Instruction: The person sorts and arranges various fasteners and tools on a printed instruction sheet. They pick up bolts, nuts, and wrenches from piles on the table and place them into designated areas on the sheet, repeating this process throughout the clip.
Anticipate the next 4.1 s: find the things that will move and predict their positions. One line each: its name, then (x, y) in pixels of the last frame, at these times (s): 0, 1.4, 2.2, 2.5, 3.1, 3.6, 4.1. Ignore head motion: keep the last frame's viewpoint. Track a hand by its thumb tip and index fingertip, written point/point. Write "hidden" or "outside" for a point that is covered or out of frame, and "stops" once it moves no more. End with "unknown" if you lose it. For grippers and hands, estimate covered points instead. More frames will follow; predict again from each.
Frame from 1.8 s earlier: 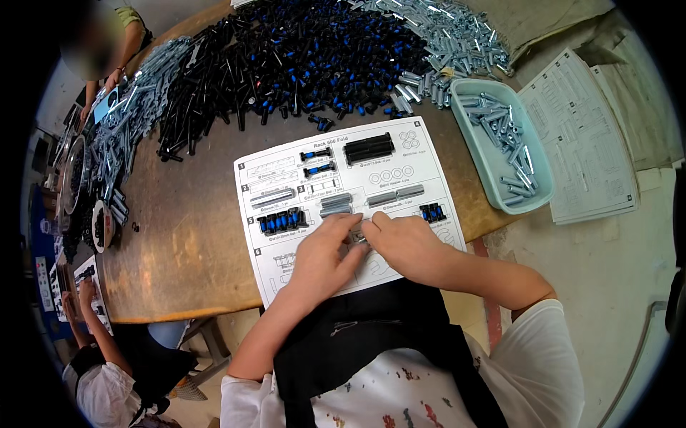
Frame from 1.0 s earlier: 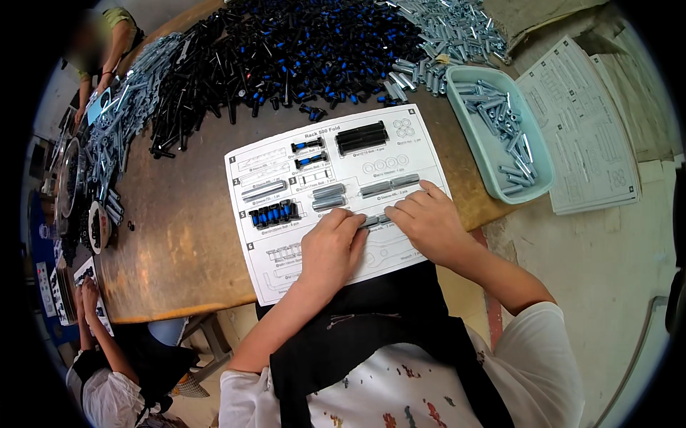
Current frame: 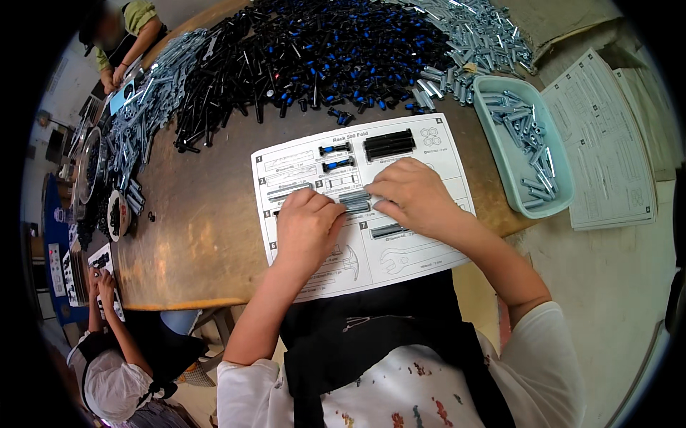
flat silver wrenches: hidden hidden (216, 157) (299, 175) (282, 201) (314, 213) (359, 204)
left hand: (340, 218)/(342, 211) (161, 136)/(154, 140) (225, 183)/(224, 175) (288, 180)/(295, 192) (263, 178)/(300, 161) (277, 207)/(333, 165) (346, 220)/(372, 169)
right hand: (380, 206)/(373, 192) (518, 198)/(523, 195) (294, 178)/(287, 159) (299, 121)/(295, 115) (316, 250)/(295, 218) (331, 247)/(322, 224) (388, 249)/(382, 226)

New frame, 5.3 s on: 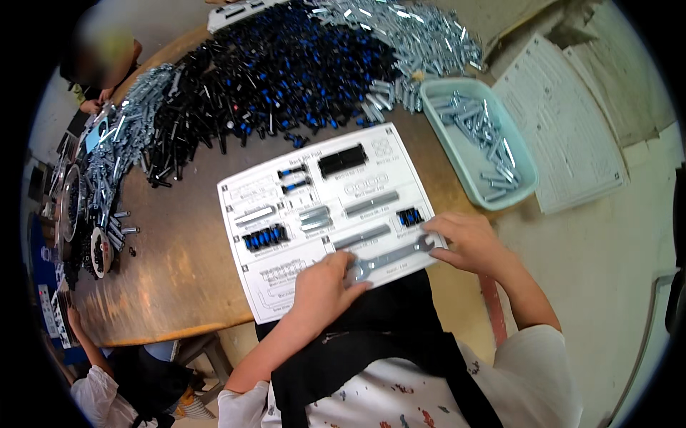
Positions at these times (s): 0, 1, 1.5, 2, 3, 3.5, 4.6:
printed instruction sheet: (327, 220) (305, 231) (222, 285) (162, 308) (151, 302) (88, 298) (88, 298)
flat silver wrenches: (392, 257) (158, 340) stops
left hand: (365, 286)/(351, 261) (270, 324)/(262, 308) (215, 355)/(213, 332) (183, 369)/(182, 350) (195, 351)/(209, 342) (272, 341)/(279, 360) (210, 155)/(210, 145)
right hand: (437, 245)/(430, 228) (407, 132)/(404, 134) (333, 148)/(327, 148) (252, 183)/(253, 181) (205, 208)/(203, 199) (275, 130)/(278, 108) (302, 121)/(305, 119)

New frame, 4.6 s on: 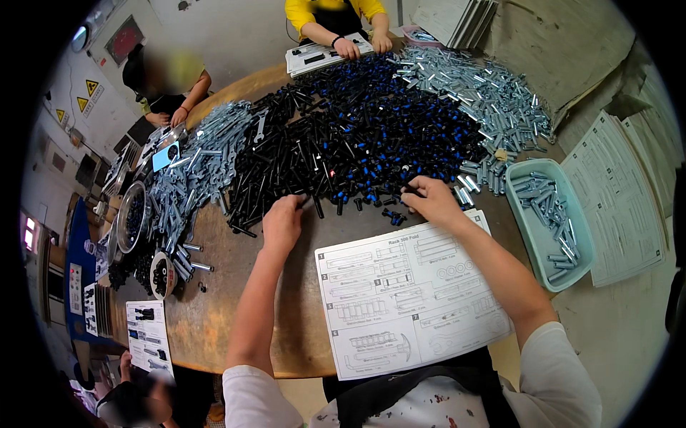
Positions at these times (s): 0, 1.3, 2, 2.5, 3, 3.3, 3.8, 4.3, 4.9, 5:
bunch of long black bolts: (303, 200) (457, 257) (460, 253) (455, 244) (453, 243) (451, 242) (443, 250) stops
long black bolt: (413, 192) (453, 225) (453, 219) (447, 236) (441, 238) stops
short black and blue bolt: hidden hidden hidden hidden hidden hidden (399, 212) (377, 250) (384, 251) (383, 252)
short black and blue bolt: hidden hidden hidden hidden hidden hidden hidden (439, 198) (398, 248) (397, 248)
left hand: (299, 212)/(299, 202) (431, 262)/(431, 254) (433, 252)/(421, 229) (434, 259)/(426, 237) (434, 259)/(425, 238) (430, 252)/(419, 235) (403, 217)/(390, 213) (376, 252)/(378, 247) (385, 253)/(382, 248) (385, 253)/(382, 248)
right hand: (399, 197)/(401, 194) (454, 231)/(456, 222) (456, 224)/(451, 218) (461, 256)/(463, 224) (455, 252)/(453, 217) (459, 248)/(456, 215) (453, 204)/(452, 204) (438, 204)/(438, 202) (400, 249)/(400, 243) (400, 250)/(400, 244)

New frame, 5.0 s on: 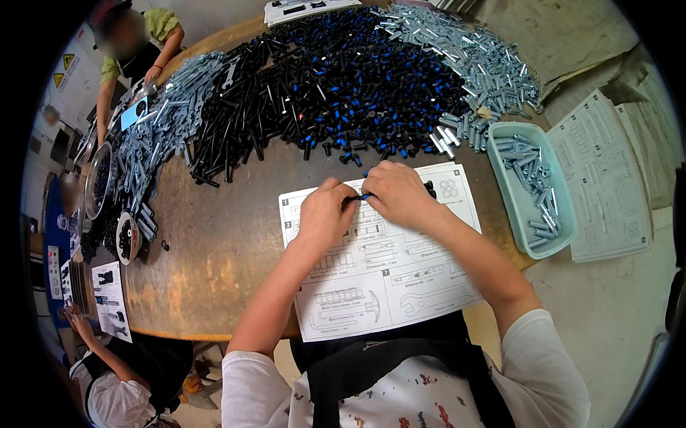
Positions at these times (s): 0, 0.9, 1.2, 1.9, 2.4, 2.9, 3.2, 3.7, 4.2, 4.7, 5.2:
left hand: (353, 202)/(351, 196) (348, 214)/(343, 205) (355, 221)/(352, 212) (343, 167)/(341, 161) (349, 272)/(333, 270) (342, 167)/(337, 153) (348, 154)/(345, 150) (324, 272)/(324, 264) (317, 223)/(318, 216) (319, 160)/(322, 155) (320, 271)/(311, 262)
right hand: (371, 199)/(371, 193) (380, 207)/(382, 200) (376, 215)/(376, 210) (385, 149)/(391, 152) (341, 247)/(349, 246) (380, 151)/(373, 148) (377, 151)/(380, 152) (335, 233)/(340, 232) (356, 170)/(353, 170) (371, 153)/(369, 147) (330, 234)/(324, 227)

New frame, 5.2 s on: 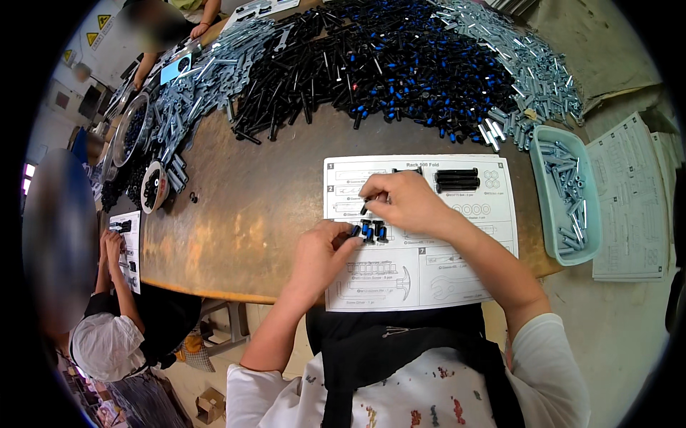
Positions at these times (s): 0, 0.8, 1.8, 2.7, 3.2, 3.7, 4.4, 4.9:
row of black and blue bolts: (372, 231) (372, 231) (345, 226) (362, 234) stops
left hand: (355, 241)/(347, 231) (389, 127)/(385, 117) (342, 240)/(332, 208) (358, 244)/(356, 216) (320, 236)/(311, 199) (305, 218)/(306, 215) (316, 219)/(316, 213) (301, 211)/(304, 210)
right hand: (373, 203)/(368, 197) (405, 126)/(401, 112) (350, 216)/(351, 212) (376, 245)/(371, 224) (486, 195)/(490, 176) (575, 193)/(578, 187) (376, 207)/(375, 204) (376, 213)/(375, 212)

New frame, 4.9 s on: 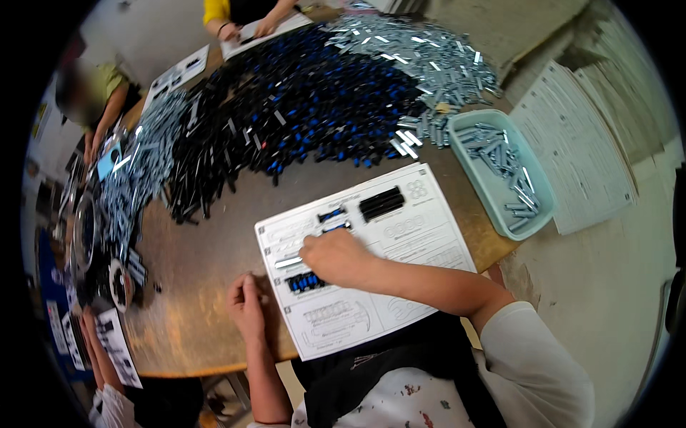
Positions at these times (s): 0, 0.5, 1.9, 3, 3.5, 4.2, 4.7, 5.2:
small group of black and blue bolts: hidden hidden (429, 263) (429, 257) (439, 256) (445, 256) stops
left hand: (252, 277)/(255, 274) (355, 171)/(363, 159) (372, 166)/(367, 159) (430, 273)/(429, 233) (440, 268)/(438, 235) (447, 275)/(441, 239) (325, 296)/(322, 281) (298, 299)/(294, 284)
right hand: (318, 259)/(317, 258) (402, 158)/(396, 153) (393, 152)/(390, 150) (443, 272)/(442, 251) (451, 266)/(446, 249) (435, 170)/(437, 160) (393, 154)/(403, 140) (403, 143)/(397, 130)

